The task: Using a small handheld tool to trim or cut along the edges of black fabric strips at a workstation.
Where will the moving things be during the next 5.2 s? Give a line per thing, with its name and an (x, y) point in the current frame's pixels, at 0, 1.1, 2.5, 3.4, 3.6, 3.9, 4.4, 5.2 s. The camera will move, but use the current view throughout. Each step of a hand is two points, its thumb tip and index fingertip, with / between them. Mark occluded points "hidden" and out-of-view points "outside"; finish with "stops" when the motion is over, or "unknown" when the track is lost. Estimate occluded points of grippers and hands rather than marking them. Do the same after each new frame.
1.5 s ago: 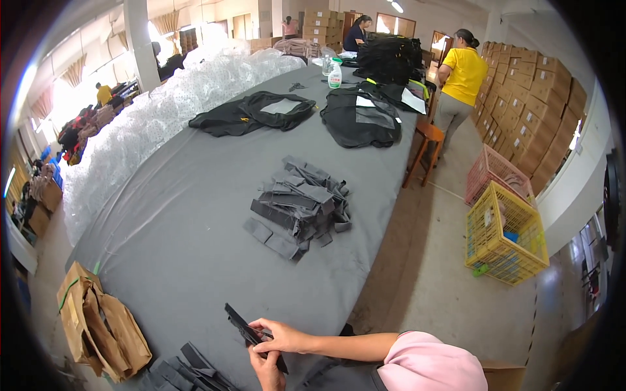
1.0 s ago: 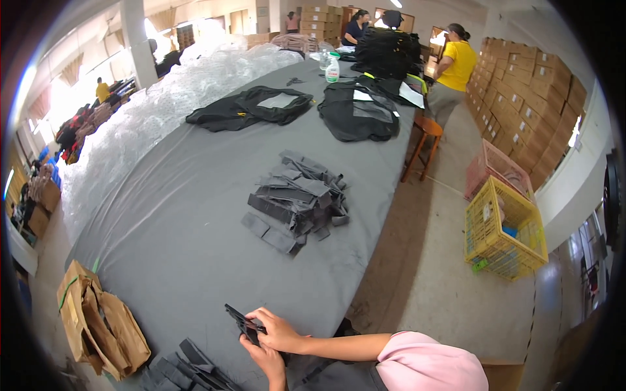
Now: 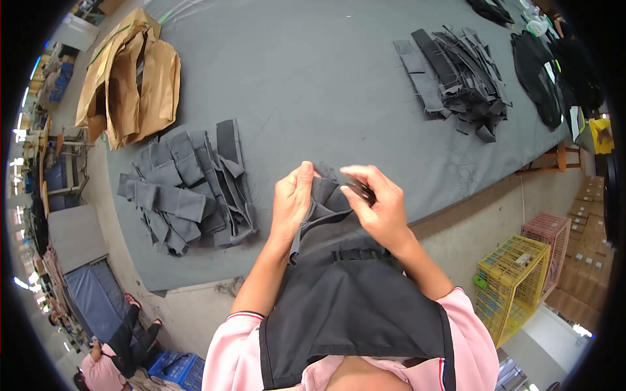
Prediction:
dark grey fabric strip: (321, 203) (322, 211) (325, 217) (316, 234) (314, 235) (314, 237) (314, 240) (317, 246)
black thread snips: (360, 189) (345, 197) (357, 204) (336, 224) (333, 226) (333, 227) (331, 233) (335, 237)
left hand: (307, 160)/(318, 183) (311, 169)/(319, 189) (315, 172)/(325, 195) (320, 186)/(328, 212) (318, 189)/(326, 213) (320, 192)/(326, 214) (324, 195)/(333, 217) (332, 202)/(339, 224)
right hand: (345, 190)/(349, 169) (349, 208)/(349, 188) (358, 213)/(353, 195) (354, 225)/(343, 213) (352, 227)/(340, 215) (352, 228)/(340, 217) (347, 230)/(337, 224) (349, 237)/(346, 230)

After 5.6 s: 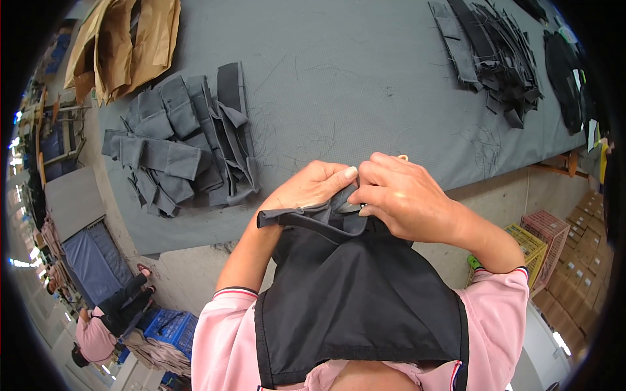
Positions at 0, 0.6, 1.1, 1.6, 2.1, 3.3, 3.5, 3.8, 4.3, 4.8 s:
dark grey fabric strip: (331, 215) (349, 187) (348, 149) (350, 150) (344, 145) (312, 122) (312, 120) (309, 119) (312, 117) (318, 124)
black thread snips: (353, 207) (377, 192) (384, 171) (374, 180) (383, 173) (351, 191) (354, 193) (354, 191) (348, 167) (372, 162)
left hand: (355, 167)/(361, 190) (354, 165)/(350, 153) (342, 186)/(332, 147) (339, 181)/(331, 144) (339, 177)/(327, 138) (297, 125)/(326, 113) (296, 124)/(325, 112) (295, 127)/(320, 112) (304, 136)/(333, 119) (302, 138)/(328, 124)
right hand: (368, 210)/(361, 200) (368, 200)/(366, 183) (375, 174)/(376, 155) (380, 190)/(384, 173) (390, 183)/(395, 166) (354, 199)/(361, 185) (356, 198)/(363, 185) (355, 197)/(365, 186) (345, 170)/(354, 156) (366, 167)/(378, 154)

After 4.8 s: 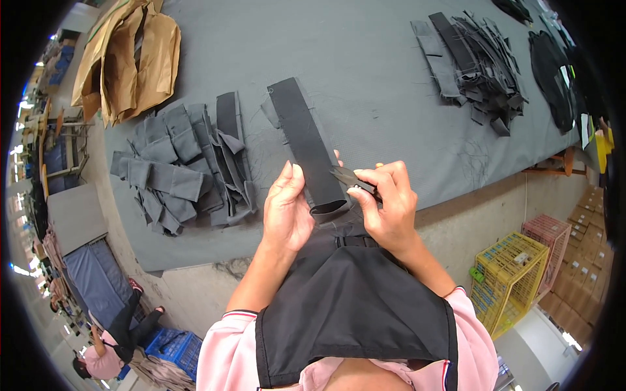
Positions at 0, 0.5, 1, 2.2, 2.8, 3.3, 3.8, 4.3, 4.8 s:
dark grey fabric strip: (307, 149) (316, 150) (318, 158) (326, 165) (332, 169) (322, 165) (298, 145) (305, 146) (312, 149)
black thread snips: (357, 182) (364, 182) (366, 193) (346, 203) (330, 209) (349, 206) (346, 222) (353, 196) (350, 192)
left hand: (293, 162)/(317, 148) (295, 164)/(321, 154) (296, 166)/(321, 157) (316, 182)/(339, 165) (318, 196)/(336, 201) (316, 185)/(340, 174) (283, 168)/(282, 151) (290, 162)/(296, 149) (292, 166)/(296, 150)
right hand: (352, 187)/(362, 174) (357, 187)/(367, 176) (356, 195)/(367, 182) (345, 208)/(355, 195) (329, 215)/(335, 201) (332, 210)/(342, 195) (321, 236)/(323, 233) (358, 205)/(360, 187) (355, 199)/(356, 182)

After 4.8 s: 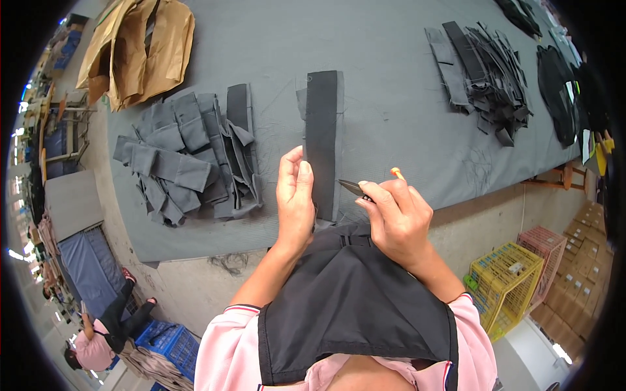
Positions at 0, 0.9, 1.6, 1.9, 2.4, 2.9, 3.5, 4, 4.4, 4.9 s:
dark grey fabric strip: (324, 147) (334, 174) (333, 182) (334, 185) (337, 185) (347, 188) (353, 182) (352, 199) (351, 207) (346, 211)
black thread snips: (360, 192) (387, 180) (375, 180) (373, 182) (380, 185) (366, 177) (400, 153) (401, 164) (396, 172) (409, 185)
left hand: (303, 162)/(307, 146) (316, 158)/(349, 162) (317, 168)/(344, 189) (319, 171)/(343, 190) (323, 171)/(346, 191) (342, 180)/(354, 192) (354, 186)/(352, 172) (357, 162)/(368, 154) (362, 170)/(373, 170) (361, 175)/(372, 170)
right hand: (364, 199)/(367, 182) (377, 185)/(386, 168) (372, 185)/(379, 170) (376, 189)/(379, 173) (374, 190)/(380, 175) (365, 183)/(371, 169) (385, 157)/(392, 147) (388, 174)/(395, 155) (401, 179)/(403, 160) (406, 189)/(407, 169)

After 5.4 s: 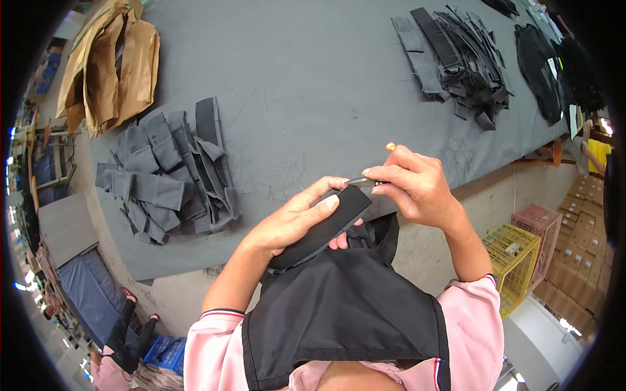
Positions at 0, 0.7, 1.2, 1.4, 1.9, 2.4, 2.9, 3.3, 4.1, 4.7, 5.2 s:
dark grey fabric strip: (325, 230) (312, 174) (324, 187) (316, 187) (310, 190) (315, 193) (323, 189) (322, 187) (318, 188) (305, 175) (303, 173)
black thread snips: (370, 181) (368, 181) (376, 132) (348, 117) (370, 159) (345, 180) (337, 181) (356, 184) (343, 195) (352, 200) (335, 197)
left hand: (339, 194)/(354, 187) (326, 186)/(321, 162) (338, 234)/(309, 135) (321, 204)/(326, 154) (311, 180)/(316, 159) (317, 184)/(321, 162) (321, 185)/(310, 154) (322, 185)/(313, 157) (322, 189)/(316, 176) (305, 182)/(301, 160) (306, 186)/(295, 158)
right hand: (378, 189)/(373, 171) (366, 188)/(369, 172) (347, 142)/(356, 153) (331, 128)/(338, 139) (353, 162)/(367, 145) (344, 186)/(349, 171) (334, 184)/(339, 172) (345, 184)/(354, 173) (342, 194)/(331, 182) (340, 202)/(349, 180) (335, 204)/(342, 188)

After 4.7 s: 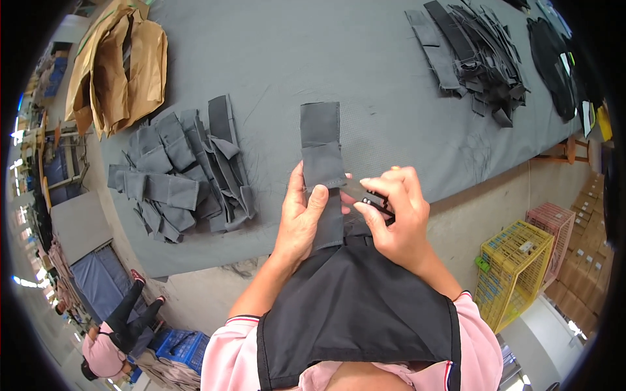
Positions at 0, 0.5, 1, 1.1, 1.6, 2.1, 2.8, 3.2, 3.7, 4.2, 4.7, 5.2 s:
dark grey fabric strip: (324, 174) (322, 171) (320, 170) (319, 170) (318, 170) (338, 178) (342, 183) (345, 182) (332, 189) (332, 187) (334, 189) (346, 188)
black thread snips: (372, 200) (355, 196) (354, 196) (352, 195) (365, 193) (350, 194) (358, 199) (358, 200) (390, 188) (370, 177) (371, 180) (359, 180)
left hand: (324, 181)/(320, 157) (326, 185)/(313, 155) (326, 184)/(312, 155) (325, 184)/(309, 156) (325, 182)/(315, 156) (338, 196)/(324, 172) (343, 201)/(331, 177) (344, 203)/(336, 179) (333, 202)/(332, 174) (333, 201)/(333, 184) (334, 202)/(335, 183) (342, 206)/(334, 170)
right hand: (360, 202)/(369, 180) (354, 204)/(362, 188) (355, 204)/(363, 189) (353, 203)/(361, 188) (356, 197)/(363, 184) (354, 202)/(354, 188) (361, 205)/(362, 191) (362, 205)/(363, 193) (382, 193)/(391, 176) (375, 186)/(379, 171) (376, 190)/(381, 173) (365, 189)/(369, 169)

